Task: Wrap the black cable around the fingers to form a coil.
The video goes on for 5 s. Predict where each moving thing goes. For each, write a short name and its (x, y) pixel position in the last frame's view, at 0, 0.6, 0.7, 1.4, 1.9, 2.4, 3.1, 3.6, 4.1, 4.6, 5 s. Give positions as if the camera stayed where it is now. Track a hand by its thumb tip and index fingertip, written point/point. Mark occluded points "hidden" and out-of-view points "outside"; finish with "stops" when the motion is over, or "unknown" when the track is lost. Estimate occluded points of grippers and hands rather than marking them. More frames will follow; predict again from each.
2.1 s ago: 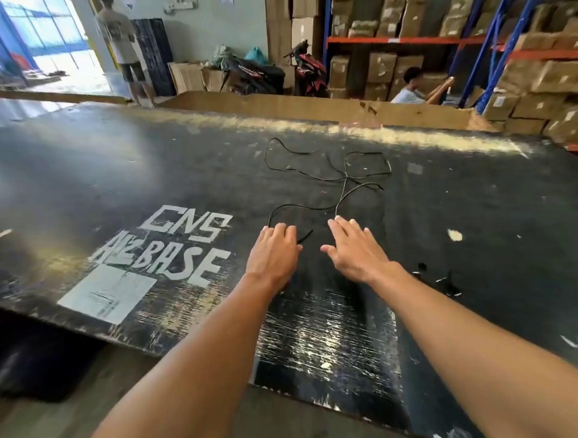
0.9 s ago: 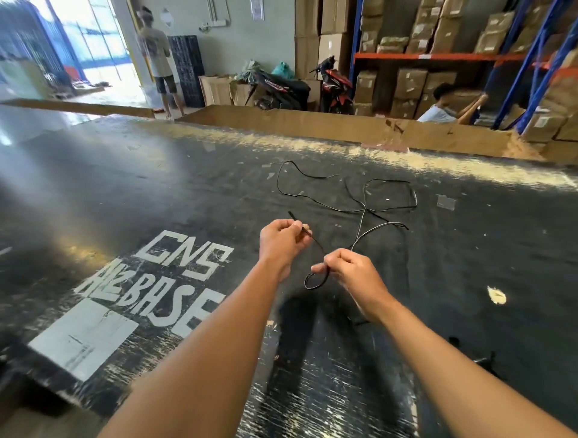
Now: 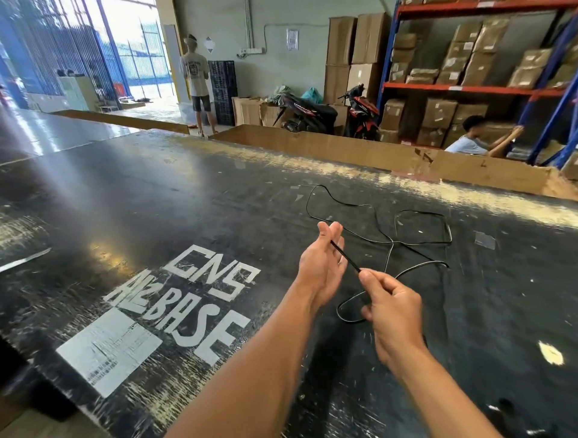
black cable: (379, 246) (380, 243) (381, 243) (387, 244) (386, 255) (372, 264) (362, 266) (367, 266) (341, 277) (336, 260) (338, 234)
left hand: (327, 224)/(341, 228) (333, 213)/(348, 209) (333, 213)/(349, 211) (299, 207)/(326, 203) (296, 209)/(329, 205) (315, 269)/(344, 290) (288, 209)/(309, 214) (310, 197)/(342, 200) (324, 220)/(363, 230) (319, 230)/(344, 239) (311, 185)/(333, 192)
right hand: (362, 271)/(358, 270) (356, 268)/(348, 268) (354, 268)/(346, 267) (352, 268)/(345, 286) (345, 295)/(338, 304) (358, 246)/(372, 245) (332, 294)/(325, 313) (336, 299)/(330, 316) (353, 257)/(349, 266) (355, 198)/(360, 201) (350, 242)/(343, 259)

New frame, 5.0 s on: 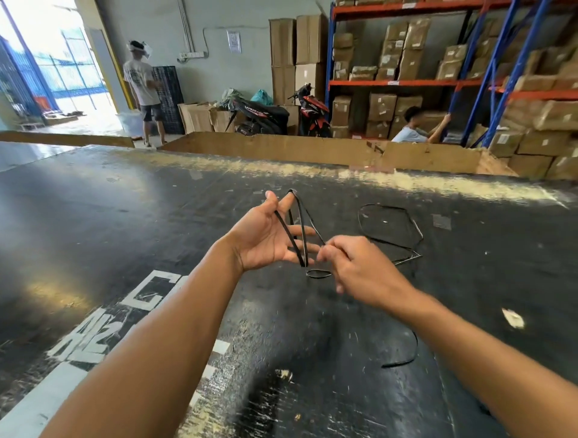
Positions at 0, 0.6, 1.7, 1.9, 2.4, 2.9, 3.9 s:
black cable: (312, 239) (316, 249) (292, 244) (290, 218) (294, 202) (302, 214) (327, 254)
left hand: (277, 191)/(300, 195) (293, 188)/(330, 192) (277, 204)/(304, 214) (263, 173)/(290, 182) (246, 142)/(279, 145) (276, 146)/(312, 148) (325, 208)/(353, 221)
right hand: (326, 246)/(320, 264) (320, 270)/(317, 284) (345, 193)/(365, 205) (326, 240)/(344, 255) (318, 291)/(305, 266) (326, 283)/(322, 309) (343, 172)/(360, 175)

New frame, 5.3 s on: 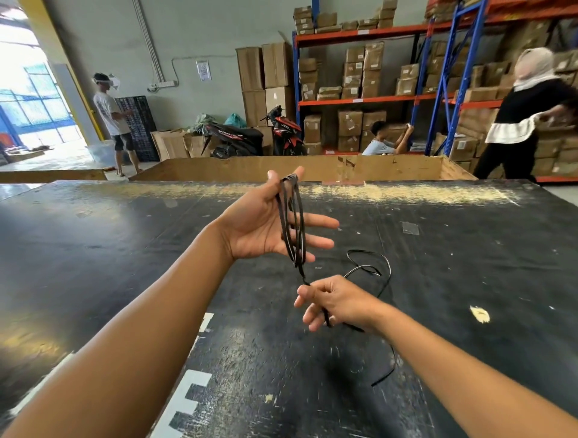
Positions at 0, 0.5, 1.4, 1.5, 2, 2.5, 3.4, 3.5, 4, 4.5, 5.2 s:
black cable: (294, 230) (302, 283) (262, 224) (262, 222) (282, 258) (279, 294) (254, 223) (257, 225) (270, 246) (271, 299) (257, 241)
left hand: (281, 173)/(316, 172) (310, 227)/(346, 240) (237, 178)/(266, 182) (240, 173)/(268, 171) (273, 196)/(311, 197) (282, 239)/(311, 246) (233, 189)/(263, 195) (236, 188)/(265, 188) (257, 196)/(291, 194) (278, 246)/(307, 253) (241, 203)/(269, 215)
right hand: (296, 289)/(299, 310) (332, 214)/(337, 214) (274, 296)/(268, 309) (267, 322)/(261, 337) (301, 289)/(300, 296) (312, 201)/(311, 204) (274, 269)/(266, 280) (276, 295)/(268, 306) (282, 300)/(276, 307) (299, 242)/(311, 245) (283, 228)/(283, 246)

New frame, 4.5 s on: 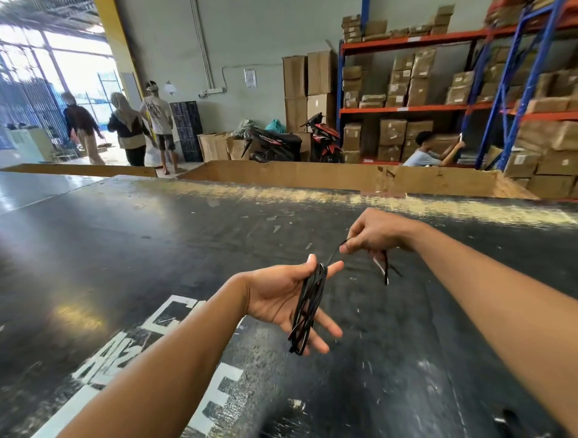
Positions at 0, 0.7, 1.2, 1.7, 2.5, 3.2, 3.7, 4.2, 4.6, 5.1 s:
black cable: (308, 305) (299, 247) (302, 230) (313, 265) (332, 280) (327, 229) (335, 232) (340, 237) (342, 239) (360, 248)
left hand: (320, 253)/(348, 264) (285, 209)/(311, 222) (288, 190)/(313, 188) (314, 214)/(348, 219) (334, 234)/(357, 241) (306, 197)/(344, 219) (314, 196)/(350, 220) (319, 197)/(352, 219) (323, 198)/(359, 223) (341, 220)/(345, 243)
right hand: (340, 252)/(351, 256) (328, 236)/(325, 255) (324, 304)/(316, 322) (349, 271)/(361, 271) (350, 208)/(361, 200) (338, 238)/(343, 238) (333, 244)/(352, 254) (342, 236)/(347, 233) (343, 234)/(352, 242) (367, 237)/(372, 243)

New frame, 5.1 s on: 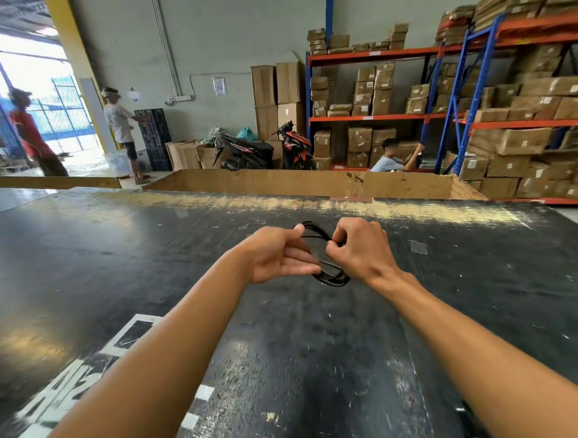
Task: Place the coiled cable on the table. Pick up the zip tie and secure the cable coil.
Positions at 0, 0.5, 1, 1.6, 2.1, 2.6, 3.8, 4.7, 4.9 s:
black cable: (325, 254) (328, 277) (319, 249) (372, 276) (430, 317) (439, 340) (449, 426) (412, 366) (426, 367)
short black tie strap: (467, 418) (467, 418) (467, 418) (467, 418) (467, 418) (467, 418) hidden (496, 382) (489, 358)
left hand: (306, 228)/(312, 250) (322, 248)/(316, 268) (305, 211)/(308, 232) (359, 249)/(351, 222) (410, 292)/(410, 302) (440, 304)/(431, 327) (436, 376)/(448, 413) (392, 325)/(396, 351) (405, 324)/(409, 350)
right hand: (332, 243)/(336, 249) (332, 258)/(339, 258) (332, 237)/(330, 219) (388, 251)/(400, 276) (447, 285)/(466, 314) (477, 331)/(466, 329) (482, 408)/(481, 421) (478, 397)/(517, 417) (480, 376)/(498, 368)

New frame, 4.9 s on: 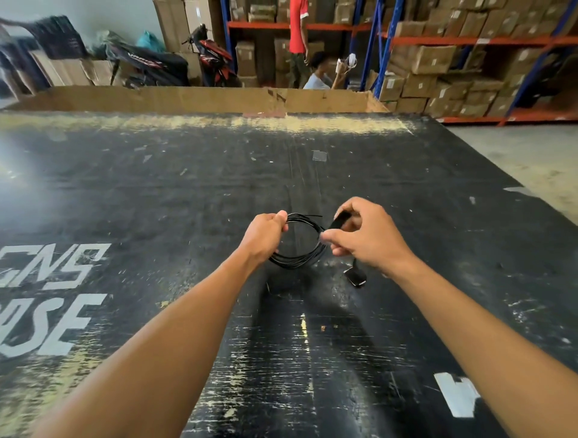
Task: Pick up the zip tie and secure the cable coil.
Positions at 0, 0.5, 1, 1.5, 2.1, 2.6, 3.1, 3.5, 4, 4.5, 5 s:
black cable: (297, 241) (311, 242) (316, 243) (315, 243) (321, 238) (325, 241) (331, 243) (325, 239) (324, 217) (302, 208) (308, 222)
short black tie strap: (338, 223) (328, 231) (338, 226) (336, 221) (332, 212) (335, 211) (346, 210) (348, 204) (344, 190) (311, 181) (325, 212)
left hand: (283, 211)/(284, 230) (299, 204)/(302, 228) (309, 199)/(316, 233) (312, 206)/(323, 227) (316, 215)/(320, 225) (326, 202)/(326, 235) (332, 200)/(336, 229) (324, 190)/(330, 219) (322, 165)/(323, 195) (290, 165)/(286, 185) (298, 240)/(293, 227)
right hand: (326, 236)/(339, 227) (324, 241)/(324, 236) (329, 228)/(329, 226) (334, 222)/(330, 218) (337, 211)/(336, 215) (340, 212)/(342, 213) (348, 209)/(345, 208) (338, 200)/(340, 212) (341, 168)/(340, 187) (307, 203)/(311, 209) (322, 218)/(325, 223)

